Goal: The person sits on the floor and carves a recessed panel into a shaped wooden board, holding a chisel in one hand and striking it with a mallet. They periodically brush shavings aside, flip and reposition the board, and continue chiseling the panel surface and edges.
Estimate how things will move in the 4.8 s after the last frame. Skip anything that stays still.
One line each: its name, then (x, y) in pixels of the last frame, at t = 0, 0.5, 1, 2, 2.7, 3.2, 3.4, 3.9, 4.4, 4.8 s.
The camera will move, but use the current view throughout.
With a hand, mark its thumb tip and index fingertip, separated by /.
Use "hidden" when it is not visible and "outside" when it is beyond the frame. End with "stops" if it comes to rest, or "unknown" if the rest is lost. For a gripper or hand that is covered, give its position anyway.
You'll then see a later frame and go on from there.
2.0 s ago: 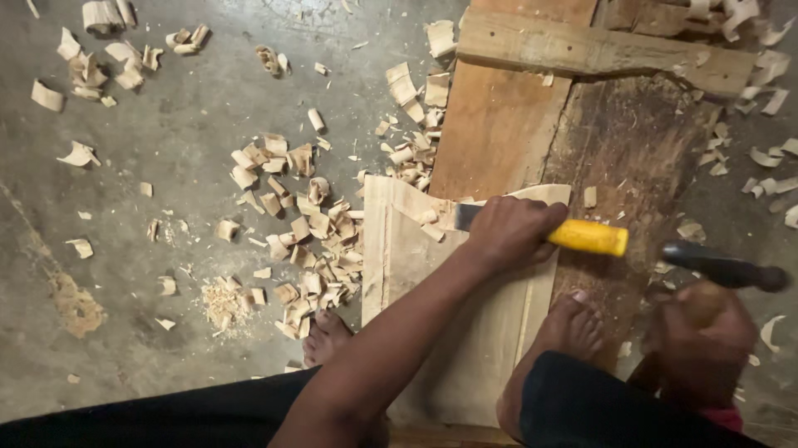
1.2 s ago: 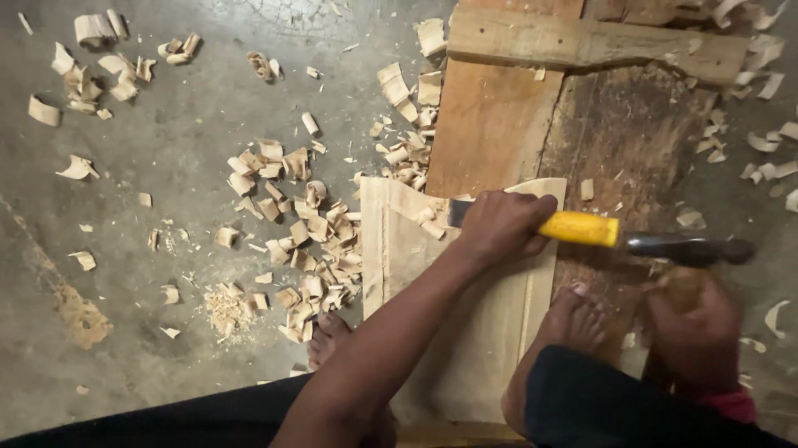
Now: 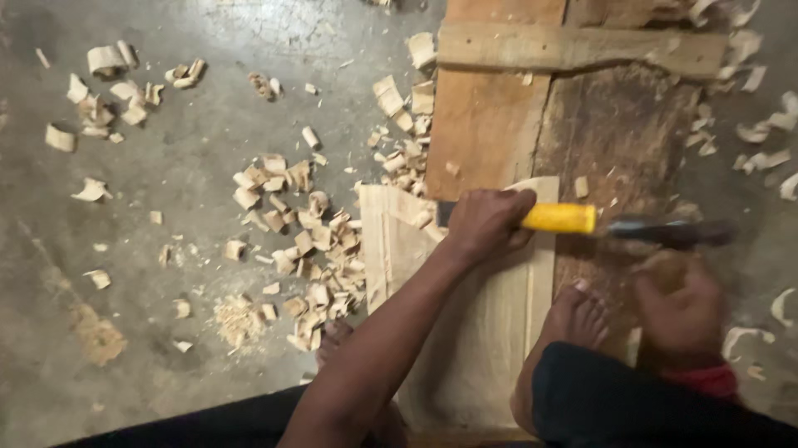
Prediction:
yellow-handled chisel: (526, 217) (517, 216) (334, 214) (561, 244) (532, 225) (524, 218) (526, 219) (528, 216) (520, 220) (518, 221)
ball-peen hammer with wooden handle: (668, 264) (638, 255) (641, 281) (608, 286) (673, 267) (654, 272) (688, 262) (662, 268) (641, 270) (652, 269)
left hand: (531, 227)/(522, 213) (521, 226)/(517, 210) (350, 227)/(352, 198) (558, 254)/(561, 230) (529, 232)/(526, 212) (523, 226)/(518, 210) (529, 225)/(523, 208) (525, 223)/(519, 206) (520, 228)/(515, 211) (516, 228)/(512, 212)
right hand: (632, 273)/(639, 270) (614, 265)/(623, 254) (620, 291)/(622, 282) (590, 290)/(589, 277) (640, 267)/(652, 262) (623, 266)/(627, 265) (657, 256)/(659, 264) (631, 262)/(630, 269) (621, 265)/(626, 255) (624, 267)/(626, 275)

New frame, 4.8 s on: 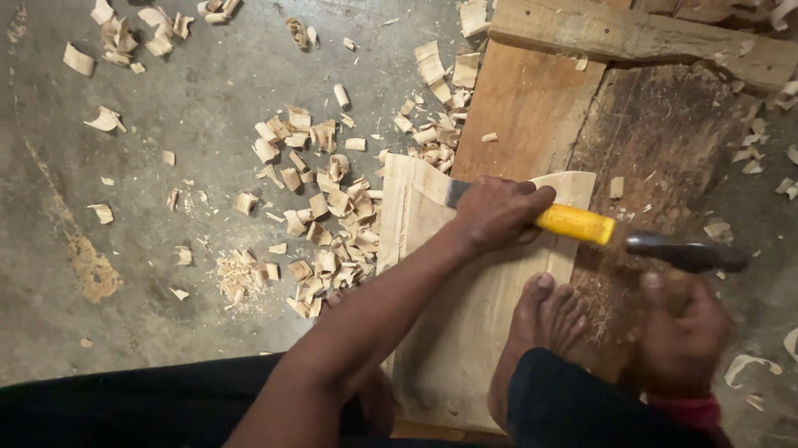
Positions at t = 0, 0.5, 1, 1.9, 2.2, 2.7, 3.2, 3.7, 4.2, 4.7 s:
yellow-handled chisel: (541, 215) (550, 223) (547, 224) (536, 223) (534, 225) (523, 221) (523, 216) (499, 191) (596, 279) (672, 199)
ball-peen hammer with wooden handle: (676, 283) (715, 289) (666, 293) (671, 299) (672, 298) (633, 297) (697, 295) (582, 281) (681, 287) (659, 324)
left hand: (538, 222)/(537, 205) (547, 228)/(545, 210) (541, 230)/(540, 211) (531, 232)/(533, 213) (528, 232)/(529, 214) (518, 234)/(526, 211) (517, 224)/(520, 207) (497, 202)/(498, 183) (586, 273)/(593, 262) (579, 179)/(585, 127)
right hand: (647, 277)/(647, 285) (679, 274)/(671, 284) (631, 286)/(635, 289) (627, 286)/(635, 279) (631, 284)/(635, 283) (615, 286)/(628, 284) (643, 280)/(637, 278) (580, 285)/(586, 276) (681, 261)/(676, 265) (653, 246)/(666, 231)

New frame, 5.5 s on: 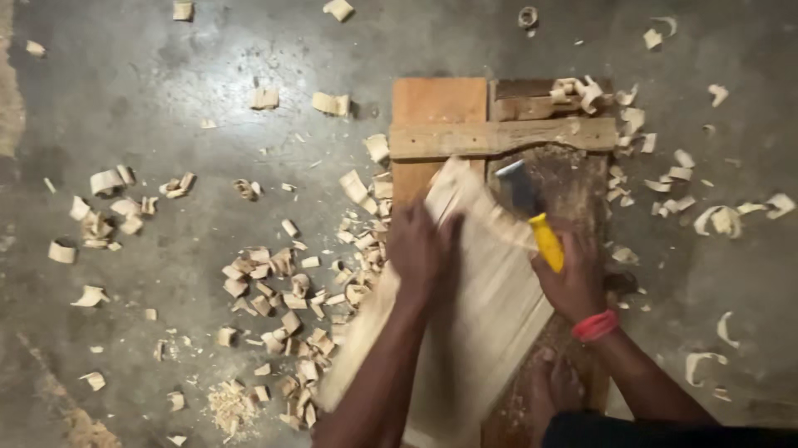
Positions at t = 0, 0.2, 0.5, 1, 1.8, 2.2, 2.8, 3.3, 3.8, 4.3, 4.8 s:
yellow-handled chisel: (536, 221) (568, 225) (558, 269) (520, 325) (517, 304) (515, 299) (513, 293) (509, 276) (514, 245) (513, 245) (510, 261)
pale carved wooden panel with curved edge: (449, 305) (419, 260) (400, 256) (405, 246) (403, 232) stops
left hand: (459, 218)/(427, 211) (499, 192)/(493, 144) (507, 250)/(509, 193) (474, 217)/(467, 160) stops
right hand: (536, 256)/(552, 232) (549, 257)/(567, 252) (543, 295)/(544, 289) (512, 363)/(540, 330) (510, 328)/(522, 297) (510, 332)/(522, 302) (505, 312)/(521, 286) (503, 303)/(518, 278) (502, 283)/(517, 260) (503, 277)/(519, 253) (504, 276)/(522, 251)

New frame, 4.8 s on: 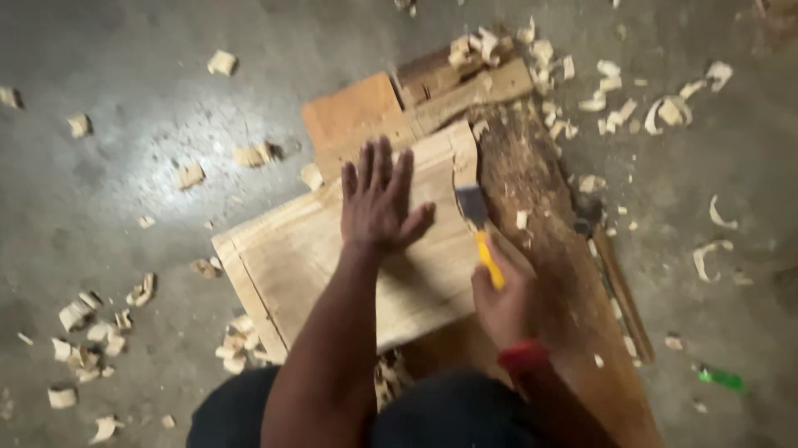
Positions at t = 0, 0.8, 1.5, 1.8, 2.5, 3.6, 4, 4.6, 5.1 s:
yellow-handled chisel: (481, 235) (481, 208) (482, 229) (482, 220) (476, 171) (476, 169) (488, 204) (482, 179) (481, 173)
right hand: (481, 252)/(488, 220) (477, 240)/(485, 214) (482, 245)/(488, 216) (478, 238)/(487, 210) (472, 210)/(480, 187) (477, 214)/(487, 185) (485, 224)/(494, 193) (483, 211)/(493, 186) (482, 207)/(489, 182)

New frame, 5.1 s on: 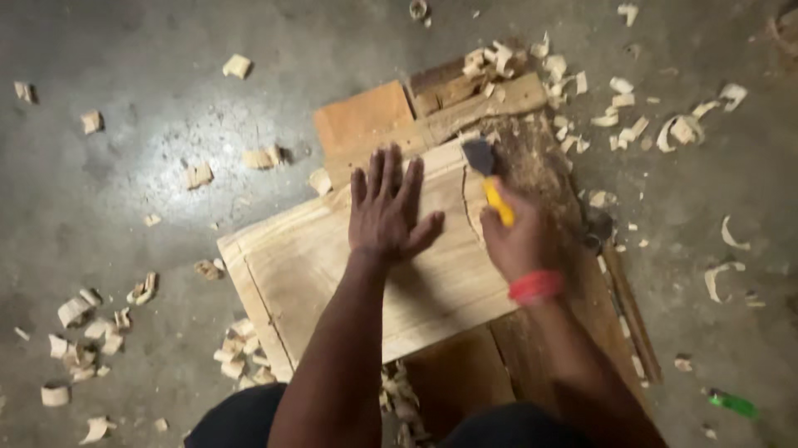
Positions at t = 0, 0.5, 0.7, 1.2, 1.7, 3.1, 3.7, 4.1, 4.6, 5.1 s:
yellow-handled chisel: (490, 183) (493, 192) (494, 206) (570, 212) (514, 205) (510, 204) (507, 199) (506, 205) (498, 192) (499, 190)
right hand: (491, 217)/(498, 193) (491, 212)/(498, 185) (490, 213)/(498, 187) (547, 245)/(571, 222) (514, 234)/(509, 204) (503, 229)/(505, 199) (501, 221)/(502, 192) (500, 217)/(500, 189) (500, 228)/(501, 199) (502, 225)/(503, 195)

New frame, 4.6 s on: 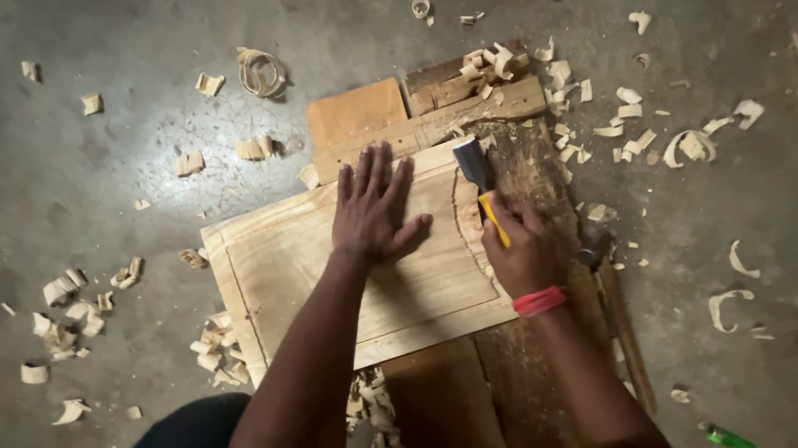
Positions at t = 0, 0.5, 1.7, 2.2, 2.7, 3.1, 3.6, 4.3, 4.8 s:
yellow-handled chisel: (484, 197) (485, 195) (540, 259) (544, 260) (561, 279) (561, 279) (561, 279) (561, 279) hidden
pale carved wooden panel with curved edge: (357, 256) (357, 256) (360, 259) (361, 260) (367, 309) (321, 295) (290, 305) (302, 303) (289, 294)
left hand: (427, 218)/(403, 156) (429, 216)/(404, 157) (452, 213)/(425, 150) (377, 242)/(339, 187) (351, 249)/(315, 249) (136, 293)/(131, 272) (96, 301)/(76, 297) (103, 318)/(77, 310) (70, 332)/(80, 297)
right hand: (493, 236)/(495, 207) (495, 233)/(497, 203) (524, 273)/(535, 263) (522, 268)/(536, 251) (499, 305)/(501, 291) (494, 356)/(496, 313) (495, 340)/(448, 296) (470, 323)/(446, 282) (501, 314)/(489, 265)

